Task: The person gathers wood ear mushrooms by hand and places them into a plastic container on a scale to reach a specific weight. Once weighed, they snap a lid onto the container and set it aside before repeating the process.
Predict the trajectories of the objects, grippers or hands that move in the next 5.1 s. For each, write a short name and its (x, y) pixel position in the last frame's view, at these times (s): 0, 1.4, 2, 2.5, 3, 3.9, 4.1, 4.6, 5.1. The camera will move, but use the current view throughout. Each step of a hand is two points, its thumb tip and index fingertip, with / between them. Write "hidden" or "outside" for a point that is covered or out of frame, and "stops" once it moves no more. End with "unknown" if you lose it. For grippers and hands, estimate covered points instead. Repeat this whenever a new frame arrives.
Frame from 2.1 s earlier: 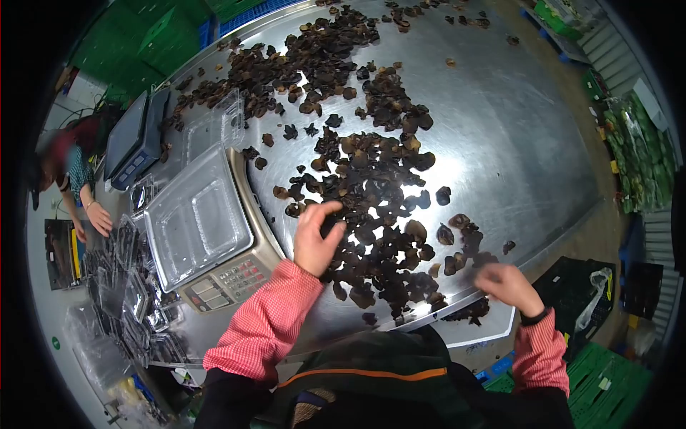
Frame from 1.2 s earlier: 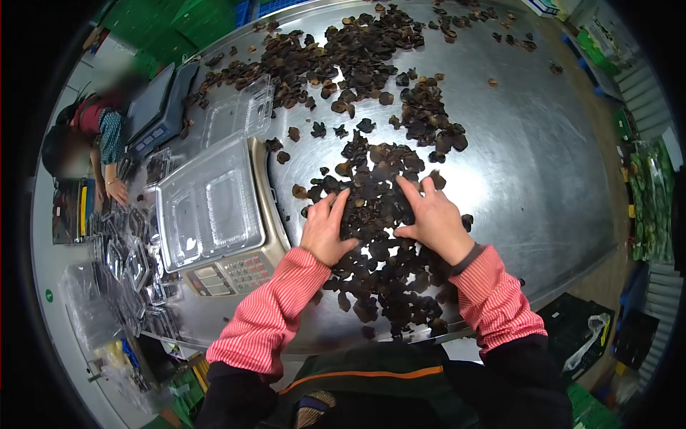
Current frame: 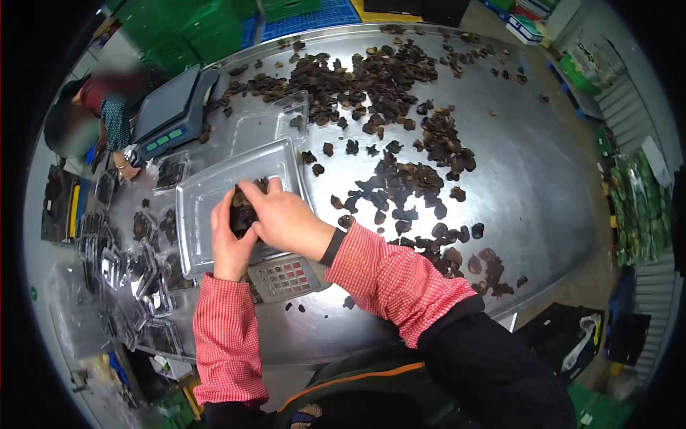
left hand: (255, 226)/(234, 191) (204, 278)/(200, 269) (204, 283)/(202, 275) (198, 276)/(198, 269) (205, 275)/(205, 267) (242, 249)/(236, 237) (271, 209)/(259, 193) (232, 205)/(230, 206) (302, 293)/(301, 288)
right hand: (259, 224)/(246, 181) (340, 192)/(338, 182) (315, 196)/(317, 182) (301, 218)/(298, 199) (268, 204)/(271, 185) (305, 224)/(306, 219) (308, 206)/(309, 202) (273, 191)/(276, 181) (307, 306)/(303, 282)

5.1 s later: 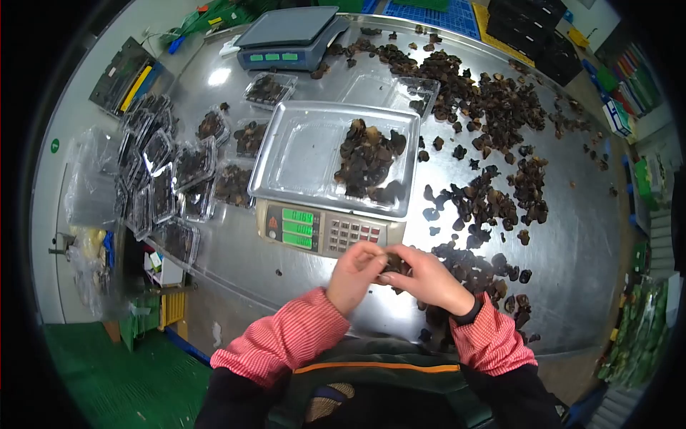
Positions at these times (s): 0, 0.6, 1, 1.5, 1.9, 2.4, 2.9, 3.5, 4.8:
clear plastic clamshell container: (341, 157) (341, 157) (341, 157) (341, 157) (337, 154) (367, 157) (360, 151) (215, 106) hidden
clear plastic clamshell container: (391, 94) (391, 94) (391, 94) (391, 94) (391, 94) (391, 94) (391, 94) (391, 92) (334, 152)
handful of wood ear mushrooms: (369, 159) (369, 159) (369, 159) (369, 159) (369, 159) (365, 151) (353, 149) (212, 105) hidden
left hand: (382, 260)/(383, 255) (389, 294)/(390, 286) (409, 276)/(424, 256) (315, 217)/(316, 207) (255, 162)/(272, 179) (370, 201)/(374, 181) (328, 195)/(304, 172) (185, 136)/(208, 137) (449, 311)/(476, 279)
right hand: (385, 274)/(387, 250) (424, 307)/(427, 312) (481, 368)/(486, 374) (458, 318)/(465, 319) (418, 176)/(421, 174) (411, 124)/(412, 132) (406, 148)/(407, 147) (418, 89)/(437, 93) (498, 301)/(523, 289)

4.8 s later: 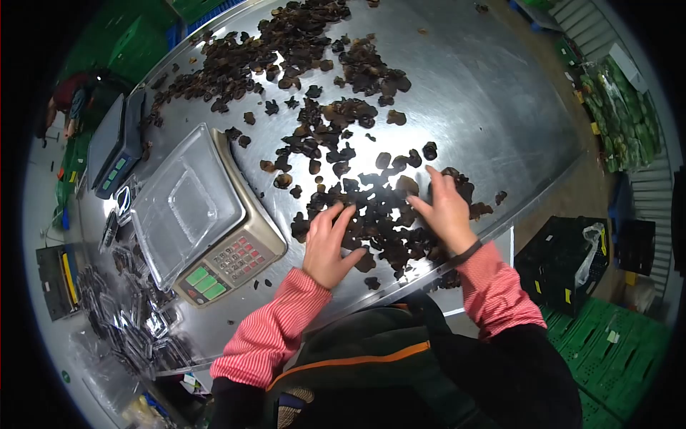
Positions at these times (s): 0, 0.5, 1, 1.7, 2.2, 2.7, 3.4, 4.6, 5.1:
handful of wood ear mushrooms: (341, 220) (354, 242) (363, 241) (364, 246) (351, 245) (213, 220) (181, 210) stops
handful of wood ear mushrooms: (459, 188) (459, 188) (461, 201) (450, 215) (463, 194) (279, 181) (188, 200) stops
small bunch of wood ear mushrooms: hidden hidden hidden hidden hidden hidden (308, 272) (338, 268) (348, 273)
left hand: (359, 253)/(351, 207) (357, 255)/(349, 231) (371, 261)/(373, 229) (368, 257)/(368, 239) (364, 251)/(351, 233) (214, 222)/(199, 206) (249, 224)/(248, 214) (340, 270)/(337, 259) (351, 287)/(355, 264)
right hand: (411, 201)/(430, 168) (412, 232)/(413, 220) (460, 209)/(464, 192) (440, 220)/(444, 204) (457, 186)/(460, 178) (260, 200)/(260, 182) (363, 157)/(368, 146) (428, 244)/(424, 234) (437, 239)/(434, 225)

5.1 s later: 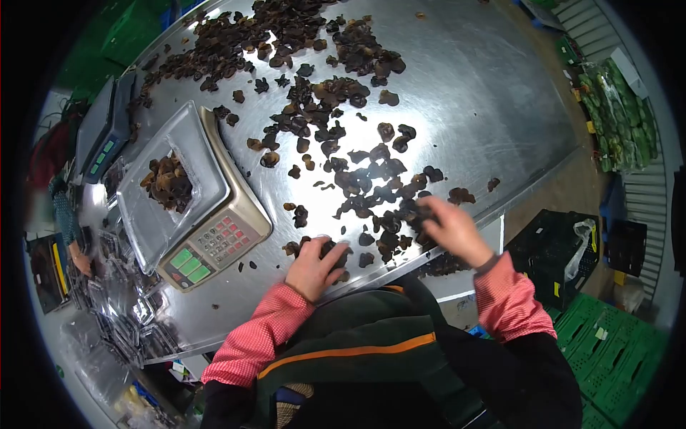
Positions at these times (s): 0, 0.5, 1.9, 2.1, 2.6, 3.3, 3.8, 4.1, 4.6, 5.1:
small bunch of wood ear mushrooms: (334, 255) (346, 260) (154, 184) (166, 179) stops
wood ear mushroom piece: hidden hidden hidden hidden hidden hidden hidden (150, 193) (139, 215) (272, 273)
left hand: (338, 270)/(342, 246) (348, 274)/(352, 257) (132, 206)/(133, 194) (129, 239)/(130, 228) (136, 272)/(135, 263) (158, 216)/(149, 204) (156, 210)/(151, 210) (154, 192)/(145, 190) (143, 220)/(133, 216) (275, 280)/(261, 268)
right hand: (428, 222)/(424, 208) (472, 197)/(482, 198) (146, 179)/(153, 159) (169, 152)/(166, 146) (201, 179)/(198, 163) (206, 184)/(205, 175) (168, 168)/(162, 151) (165, 158)/(167, 149) (159, 167)/(148, 151) (267, 174)/(263, 164)

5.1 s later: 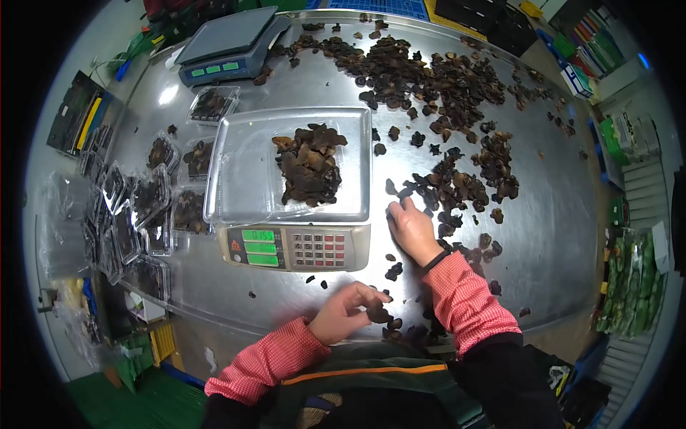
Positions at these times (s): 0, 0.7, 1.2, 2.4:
left hand: (373, 318)/(371, 304) (371, 317)/(367, 307) (368, 315)/(366, 302) (204, 214)/(221, 209)
right hand: (392, 221)/(395, 211) (389, 182)/(393, 175) (333, 182)/(337, 144) (347, 158)/(349, 139)

